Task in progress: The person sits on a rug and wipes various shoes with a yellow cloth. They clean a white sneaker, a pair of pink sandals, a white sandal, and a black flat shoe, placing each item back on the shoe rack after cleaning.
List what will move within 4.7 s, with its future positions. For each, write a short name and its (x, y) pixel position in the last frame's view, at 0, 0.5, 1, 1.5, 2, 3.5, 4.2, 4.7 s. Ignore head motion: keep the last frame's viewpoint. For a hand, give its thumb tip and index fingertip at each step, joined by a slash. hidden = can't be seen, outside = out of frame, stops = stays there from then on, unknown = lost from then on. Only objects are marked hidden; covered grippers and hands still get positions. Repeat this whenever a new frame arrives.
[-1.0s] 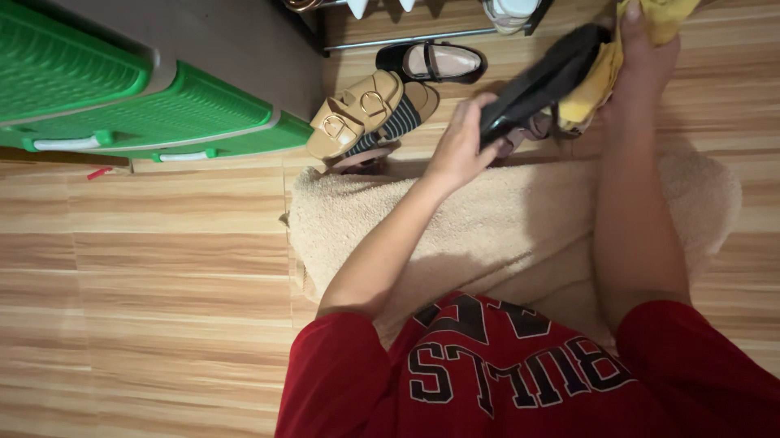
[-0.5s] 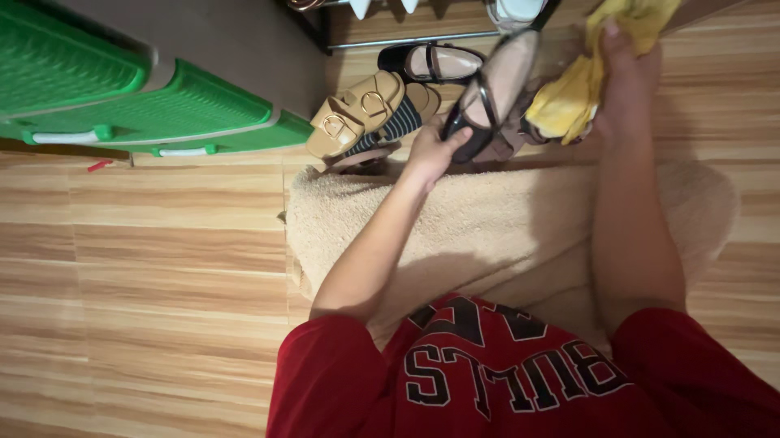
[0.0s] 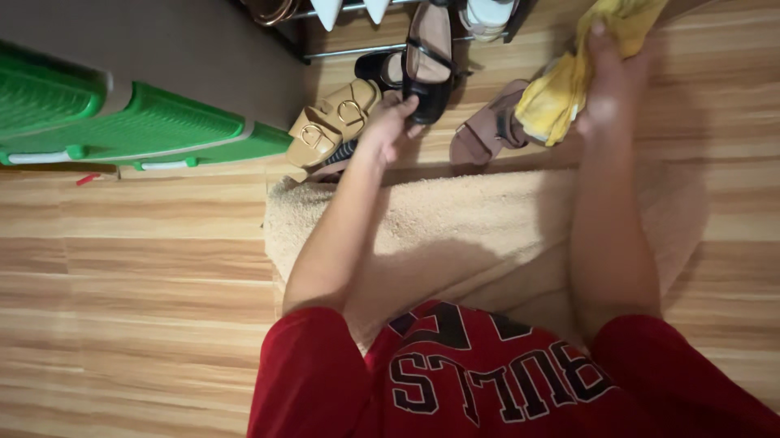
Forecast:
black flat shoe with strap: (429, 63) (435, 23) (418, 13) (451, 18) stops
black flat shoe with strap: (395, 69) (395, 69) (395, 69) (395, 69) (395, 69) (421, 97) (479, 135) (472, 117)
yellow cloth: (578, 71) (580, 63) (580, 57) (572, 58) (566, 60) (455, 95) (418, 122) (538, 77)
left hand: (414, 97)/(418, 97) (421, 39)/(411, 26) (404, 30)/(392, 16) (441, 16)/(429, 10) (417, 24)/(405, 28) (406, 111)/(388, 95) (439, 160)/(418, 132) (439, 151)/(435, 124)
right hand: (602, 24)/(610, 12) (580, 35)/(588, 18) (581, 32)/(586, 20) (570, 39)/(580, 20) (563, 43)/(569, 26) (450, 107)/(459, 79) (409, 122)/(420, 91) (533, 50)/(530, 29)

